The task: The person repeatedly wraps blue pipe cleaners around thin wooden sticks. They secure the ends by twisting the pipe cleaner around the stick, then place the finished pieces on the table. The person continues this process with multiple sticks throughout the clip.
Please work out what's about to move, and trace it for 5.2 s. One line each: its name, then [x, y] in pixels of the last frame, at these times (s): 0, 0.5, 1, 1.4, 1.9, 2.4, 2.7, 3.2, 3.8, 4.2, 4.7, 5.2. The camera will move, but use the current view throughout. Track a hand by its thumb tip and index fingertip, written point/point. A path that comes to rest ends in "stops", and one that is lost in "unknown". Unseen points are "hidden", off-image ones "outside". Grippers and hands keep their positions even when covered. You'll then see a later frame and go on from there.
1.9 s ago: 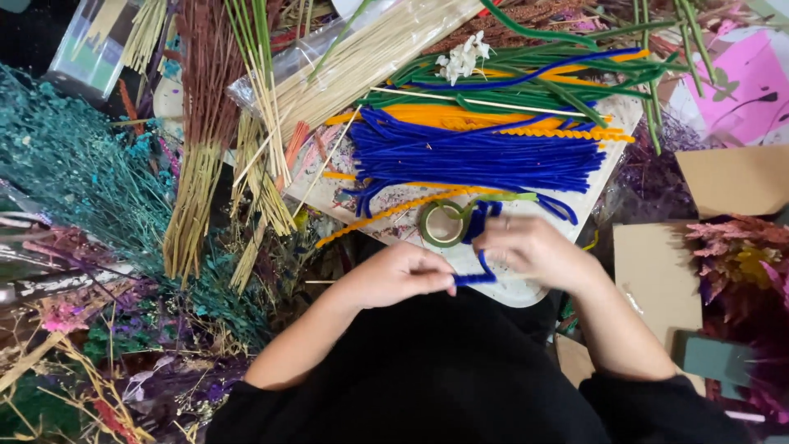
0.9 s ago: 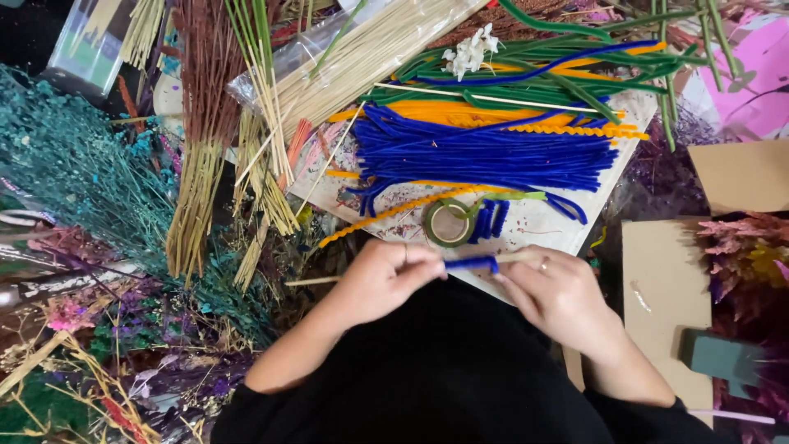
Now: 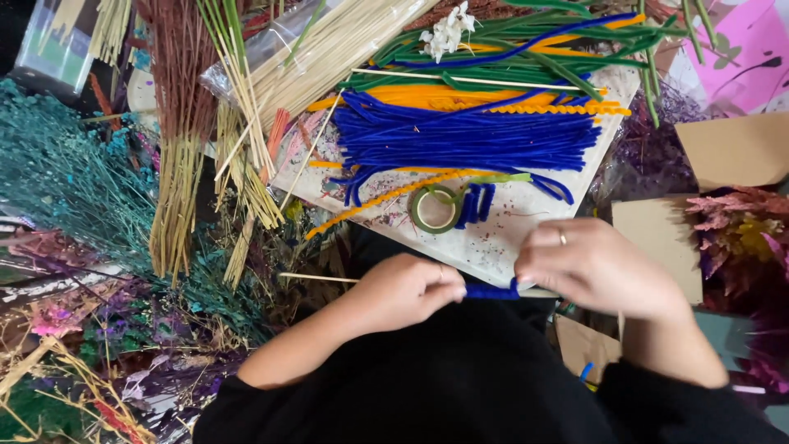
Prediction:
thin wooden stick: [413, 286] [430, 287] [420, 258] [445, 315] [432, 267] [474, 296] [493, 331] [487, 281] [480, 282] [471, 275] [462, 285] [469, 295]
blue pipe cleaner: [494, 291] [483, 283] [480, 241] [501, 308] [479, 248] [511, 267] [535, 316] [518, 263] [510, 255] [502, 247] [478, 272] [489, 283]
left hand: [459, 289]/[457, 301] [448, 287]/[456, 298] [447, 253]/[451, 254] [471, 310]/[471, 325] [456, 256]/[463, 263] [489, 284]/[498, 300] [504, 321]/[498, 342] [493, 277]/[499, 265] [484, 270]/[494, 269] [478, 266]/[482, 261] [470, 279]/[471, 273] [481, 286]/[482, 280]
right hand: [522, 278]/[526, 278] [500, 272]/[491, 276] [515, 251]/[524, 259] [523, 290]/[524, 300] [518, 240]/[515, 244] [529, 254]/[534, 248] [566, 311]/[555, 300] [538, 245]/[544, 253] [528, 232]/[526, 236] [519, 228]/[521, 223] [483, 259]/[482, 261] [502, 278]/[493, 279]

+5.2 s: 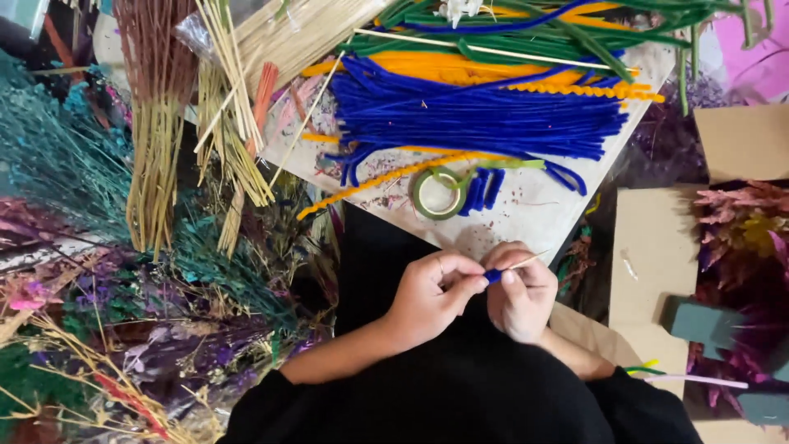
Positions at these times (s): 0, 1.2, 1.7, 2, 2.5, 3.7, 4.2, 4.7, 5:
thin wooden stick: [469, 285] [441, 258] [416, 220] [410, 218] [365, 214] [470, 229] [481, 231] [488, 242] [481, 304]
blue pipe cleaner: [492, 276] [648, 204] [495, 188] stops
blue pipe cleaner: hidden hidden hidden hidden [557, 129] [498, 222] [505, 234] [513, 246] [523, 303]
left hand: [481, 277]/[483, 271] [441, 263]/[450, 271] [410, 233]/[418, 227] [405, 230]/[412, 223] [363, 205]/[372, 196] [494, 222]/[496, 214] [498, 228]/[495, 227] [506, 241]/[502, 245] [520, 312]/[509, 318]
right hand: [503, 270]/[494, 269] [604, 212]/[601, 207] [541, 170]/[550, 160] [511, 140]/[517, 114] [532, 127]/[533, 124] [506, 234]/[500, 232] [513, 246]/[506, 247] [520, 256]/[511, 258] [525, 292]/[517, 300]

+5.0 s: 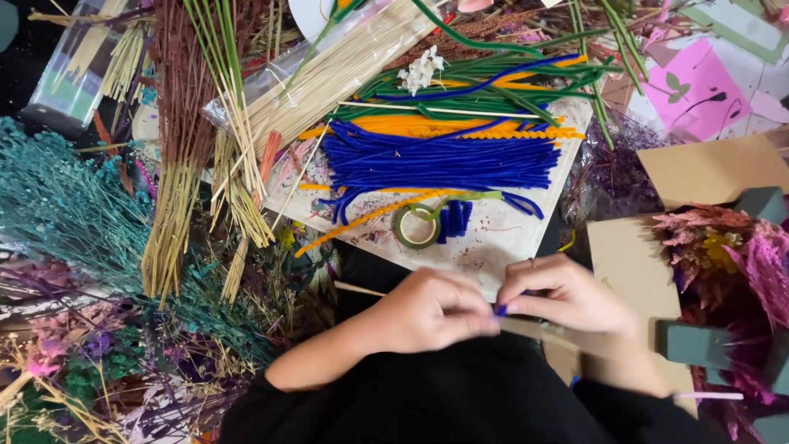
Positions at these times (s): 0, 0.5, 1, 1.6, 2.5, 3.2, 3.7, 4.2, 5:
thin wooden stick: [462, 313] [428, 260] [420, 251] [438, 297] [397, 257] [408, 294] [404, 286] [393, 273] [414, 305]
blue pipe cleaner: [501, 310] [579, 277] [509, 275] [506, 272] [493, 260] [464, 282] [473, 279] [477, 271] [472, 298]
left hand: [497, 316]/[489, 323] [458, 254]/[463, 254] [440, 246]/[448, 258] [468, 296]/[475, 302] [432, 246]/[439, 254] [440, 292]/[444, 301] [443, 290]/[443, 303] [438, 278]/[427, 297] [446, 309]/[444, 319]
right hand: [502, 301]/[496, 309] [478, 271]/[476, 272] [473, 284]/[473, 286] [488, 279]/[479, 284] [457, 261]/[461, 268] [467, 256]/[462, 269] [482, 258]/[484, 275] [497, 279]/[501, 284] [474, 275]/[478, 292]

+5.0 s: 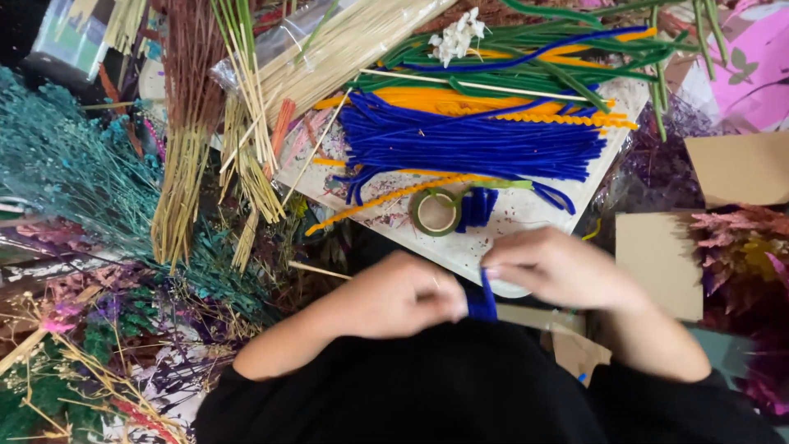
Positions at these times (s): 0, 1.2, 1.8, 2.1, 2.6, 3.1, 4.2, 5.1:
thin wooden stick: [425, 297] [454, 318] [394, 282] [419, 267] [415, 266] [406, 263] [411, 246] [418, 249]
blue pipe cleaner: [487, 296] [511, 317] [474, 280] [479, 260] [472, 257] [472, 249] [485, 240] [478, 237]
left hand: [459, 305]/[455, 314] [483, 317]/[484, 330] [448, 288]/[453, 296] [450, 271]/[457, 279] [444, 265]/[446, 273] [439, 256]/[445, 264] [450, 242]/[450, 255] [445, 242]/[448, 259]
right hand: [492, 273]/[494, 290] [512, 290]/[517, 300] [506, 274]/[512, 289] [488, 261]/[489, 273] [486, 271]/[480, 281] [485, 277]/[490, 287] [512, 259]/[520, 267] [501, 244]/[496, 245]

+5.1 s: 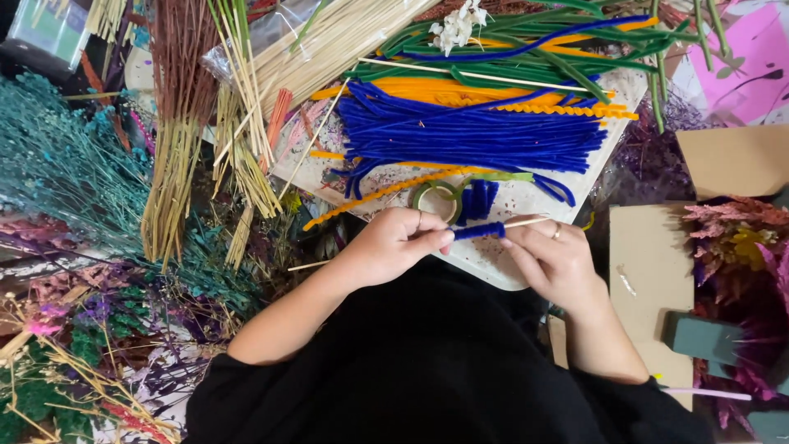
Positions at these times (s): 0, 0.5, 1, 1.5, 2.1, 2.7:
thin wooden stick: [419, 243] [387, 256] [427, 258] [429, 308] [424, 263] [451, 290]
blue pipe cleaner: [480, 231] [471, 251] [481, 246] [485, 326] [477, 239] [498, 270]
left hand: [447, 236]/[450, 253] [436, 257]/[434, 269] [450, 255]/[456, 266] [456, 315]/[454, 328] [453, 250]/[453, 258] [478, 277]/[489, 286]
right hand: [502, 238]/[497, 239] [502, 247]/[510, 252] [500, 252]/[510, 247] [508, 328]/[506, 324] [500, 231]/[508, 235] [529, 258]/[522, 256]

